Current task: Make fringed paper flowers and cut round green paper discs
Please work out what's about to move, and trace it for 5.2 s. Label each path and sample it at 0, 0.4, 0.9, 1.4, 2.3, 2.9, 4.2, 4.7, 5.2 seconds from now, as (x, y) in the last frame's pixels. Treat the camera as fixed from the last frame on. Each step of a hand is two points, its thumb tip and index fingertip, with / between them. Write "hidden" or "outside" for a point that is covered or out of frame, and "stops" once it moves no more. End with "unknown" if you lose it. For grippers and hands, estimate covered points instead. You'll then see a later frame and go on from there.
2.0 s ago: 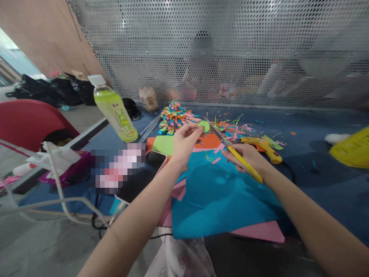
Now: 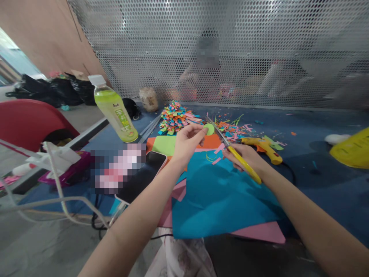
yellow and red handled scissors: (229, 147) (229, 147) (229, 147) (231, 143) (238, 137) (237, 137) (227, 140) stops
small green paper disc: (209, 129) (209, 129) (207, 130) (207, 128) (226, 146) (228, 149) hidden hidden hidden
left hand: (210, 128)/(205, 130) (210, 128)/(205, 130) (208, 128)/(204, 129) (206, 128)/(203, 128) (216, 155)/(203, 146) (212, 155)/(199, 140) (217, 116)/(213, 116) (196, 146)/(189, 146) (199, 130)/(195, 130)
right hand: (219, 152)/(229, 158) (219, 152)/(229, 159) (219, 152)/(231, 161) (220, 148)/(230, 155) (225, 145)/(229, 144) (226, 145)/(230, 144) (224, 151)/(227, 147) (223, 147)/(229, 144) unknown

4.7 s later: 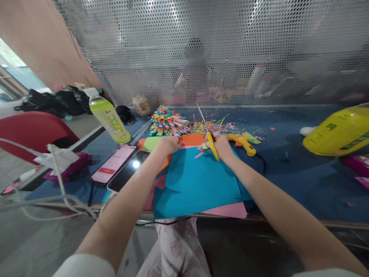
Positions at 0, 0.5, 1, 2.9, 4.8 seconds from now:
left hand: (182, 144)/(176, 145) (182, 129)/(181, 129) (169, 152)/(179, 134) (179, 146)/(181, 136) (195, 137)/(201, 126)

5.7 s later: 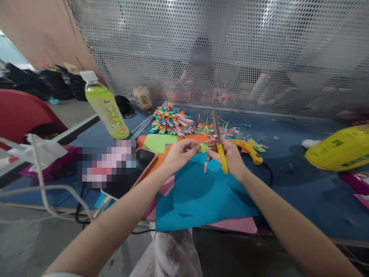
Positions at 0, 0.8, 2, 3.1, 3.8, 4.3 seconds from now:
yellow and red handled scissors: (220, 144) (225, 140) (234, 145) (241, 148) (240, 145) (233, 145)
small green paper disc: (203, 148) (206, 148) (210, 154) (208, 153) (206, 152) (204, 150)
left hand: (201, 148)/(200, 147) (202, 147)/(200, 146) (208, 160)/(210, 145) (209, 157)/(205, 146) (210, 158)/(206, 146) (208, 155)/(206, 147)
right hand: (204, 152)/(209, 146) (203, 152)/(209, 148) (208, 155)/(213, 151) (210, 152)/(218, 149) (210, 148)/(218, 147) (206, 152)/(213, 150)

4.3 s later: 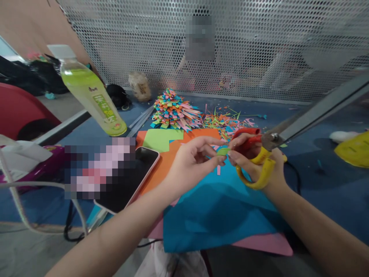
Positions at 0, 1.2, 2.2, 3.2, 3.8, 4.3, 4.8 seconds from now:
yellow and red handled scissors: (269, 145) (286, 151) (247, 153) (235, 160) stops
small green paper disc: (223, 152) (229, 152) (215, 138) (208, 133) (209, 133) (207, 132) (205, 132)
left hand: (231, 159)/(225, 146) (232, 158)/(223, 145) (217, 141)/(211, 139) (210, 136)/(206, 137) (210, 137)/(208, 136) (210, 135)/(206, 137) (211, 135)/(204, 137)
right hand: (226, 154)/(236, 150) (232, 154)/(242, 151) (221, 162)/(228, 151) (215, 175)/(217, 164) (215, 174)/(218, 163) (216, 177)/(219, 164) (215, 177)/(218, 166)

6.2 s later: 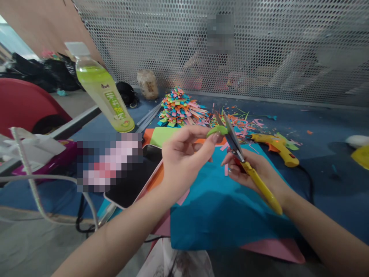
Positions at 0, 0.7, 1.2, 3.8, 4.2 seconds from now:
small green paper disc: (217, 131) (217, 131) (216, 130) (210, 130) (211, 130)

